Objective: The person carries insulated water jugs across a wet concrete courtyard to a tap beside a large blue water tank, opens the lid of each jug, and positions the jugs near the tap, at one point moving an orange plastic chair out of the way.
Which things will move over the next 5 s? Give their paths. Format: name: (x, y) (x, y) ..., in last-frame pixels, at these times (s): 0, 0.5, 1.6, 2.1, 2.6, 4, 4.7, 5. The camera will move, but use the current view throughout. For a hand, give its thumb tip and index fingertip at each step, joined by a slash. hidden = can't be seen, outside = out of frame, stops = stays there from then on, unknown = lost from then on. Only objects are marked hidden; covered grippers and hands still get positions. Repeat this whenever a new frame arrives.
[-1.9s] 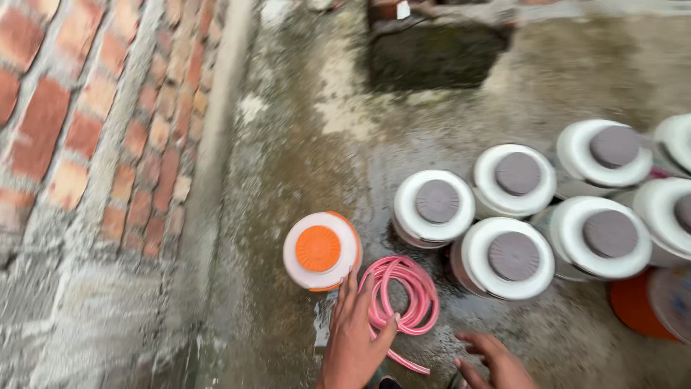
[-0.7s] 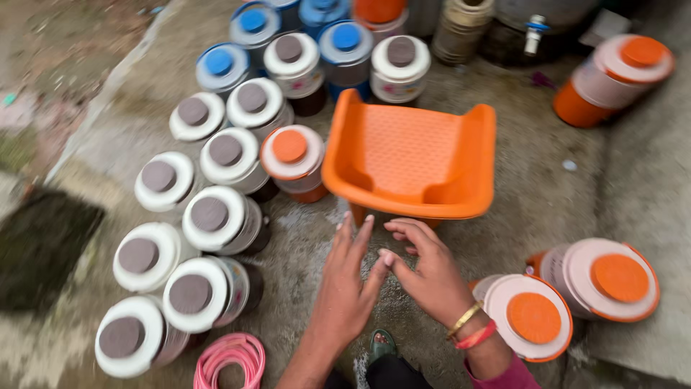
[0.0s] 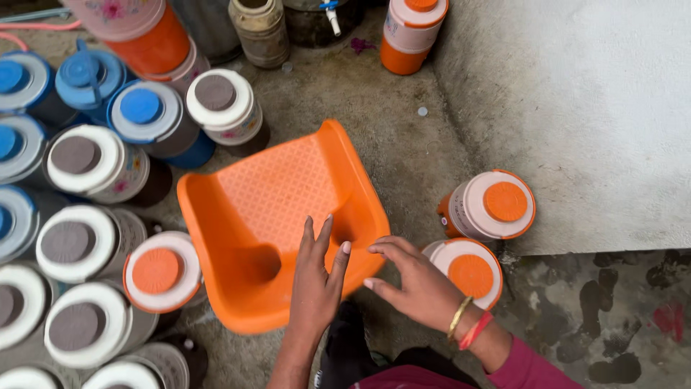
left hand: (347, 246)/(328, 218) (338, 186)/(320, 162) (427, 21)/(400, 18) outside outside (386, 9)/(374, 20) (383, 10)/(369, 24) (386, 2)/(371, 16)
right hand: (370, 282)/(373, 248) (372, 213)/(373, 182) (438, 53)/(432, 44) (420, 9)/(417, 4) outside outside/(438, 20) (421, 3)/(430, 11) outside

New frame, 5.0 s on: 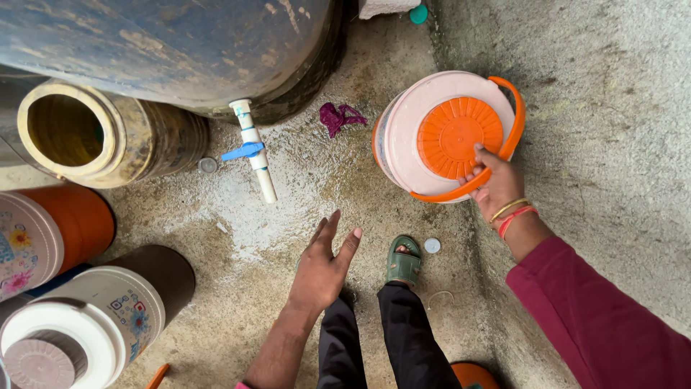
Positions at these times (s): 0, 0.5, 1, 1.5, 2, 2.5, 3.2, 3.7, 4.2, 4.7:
orange and pale pink insulated jug: (446, 136) (438, 144) (389, 201) (362, 227) (349, 233) (344, 250) (257, 332) outside outside outside
left hand: (366, 223)/(336, 201) (357, 236)/(329, 215) (350, 253)/(325, 233) (350, 262)/(326, 233) (322, 274)/(303, 248) (299, 297)/(288, 273) (178, 380)/(190, 359) outside outside outside
right hand: (473, 127)/(475, 143) (439, 116)/(452, 135) (376, 245)/(383, 232) (361, 272)/(366, 258) (325, 289)/(344, 270) (315, 309)/(342, 293) outside outside outside outside

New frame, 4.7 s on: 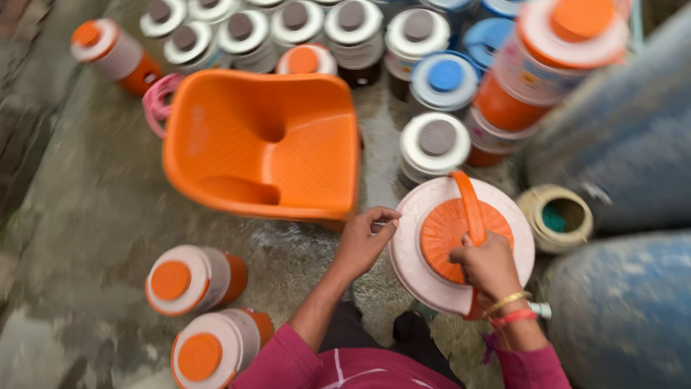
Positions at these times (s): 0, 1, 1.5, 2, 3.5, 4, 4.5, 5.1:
orange and pale pink insulated jug: (461, 244) (4, 200) outside outside outside outside outside outside
left hand: (396, 223)/(397, 216) (111, 234)/(119, 228) outside outside outside outside outside outside
right hand: (452, 255)/(465, 251) (148, 210)/(164, 198) outside outside outside/(9, 95) outside outside outside

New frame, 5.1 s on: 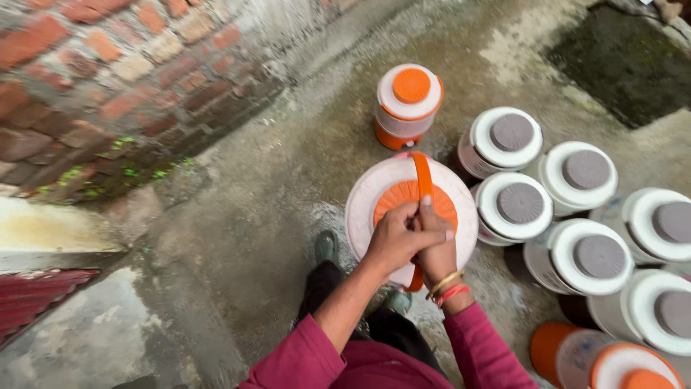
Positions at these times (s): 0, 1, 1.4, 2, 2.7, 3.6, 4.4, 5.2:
orange and pale pink insulated jug: (411, 219) (369, 86) (398, 55) (424, 3) outside (431, 29) hidden hidden
left hand: (445, 236)/(432, 228) (396, 113)/(395, 124) (393, 83)/(399, 85) (438, 29)/(443, 34) (455, 12)/(457, 18) (430, 221)/(452, 218) outside outside
right hand: (430, 201)/(418, 233) (397, 127)/(385, 135) (390, 122)/(389, 121) (444, 127)/(437, 135) (427, 139)/(423, 146) (398, 263)/(399, 260) outside outside

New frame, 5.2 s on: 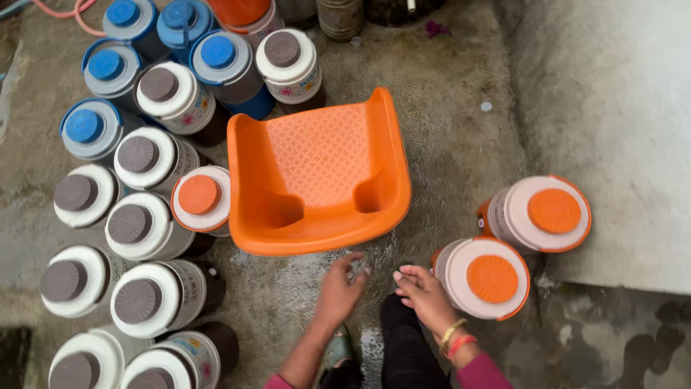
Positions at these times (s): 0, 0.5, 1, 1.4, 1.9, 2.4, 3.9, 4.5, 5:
orange plastic chair: (318, 175) (316, 184) (319, 172) (334, 138) (352, 138) (374, 144) (355, 169) stops
left hand: (367, 269)/(357, 252) (278, 237)/(237, 228) (238, 208)/(244, 214) (217, 83)/(231, 90) (253, 83)/(259, 91) (298, 158)/(305, 159) (397, 259)/(404, 229) (467, 293)/(458, 263) (498, 278)/(483, 262)
right hand: (397, 270)/(396, 267) (388, 200)/(389, 217) (389, 184)/(389, 182) (408, 74)/(401, 83) (436, 85)/(428, 90) (442, 166)/(441, 163) (450, 287)/(451, 283) (528, 320)/(523, 316) (519, 277)/(549, 273)

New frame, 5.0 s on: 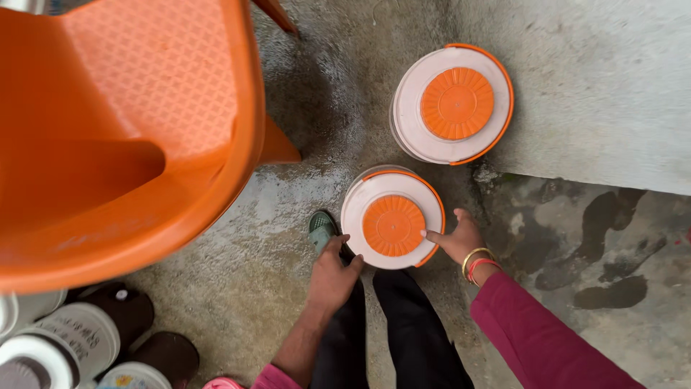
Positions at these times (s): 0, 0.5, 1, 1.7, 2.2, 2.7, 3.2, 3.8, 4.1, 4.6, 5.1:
orange and pale pink insulated jug: (392, 218) (392, 219) (391, 218) (396, 234) (411, 195) (397, 31) outside outside outside outside outside
left hand: (366, 248)/(349, 224) (379, 222)/(366, 209) (381, 211)/(370, 203) (363, 203)/(361, 187) (286, 164)/(296, 142) (188, 102)/(198, 84) outside outside outside outside outside
right hand: (408, 223)/(455, 195) (397, 216)/(444, 180) (401, 212)/(430, 202) (355, 258)/(382, 253) (383, 234)/(418, 194) (387, 24)/(448, 22) outside outside outside outside outside

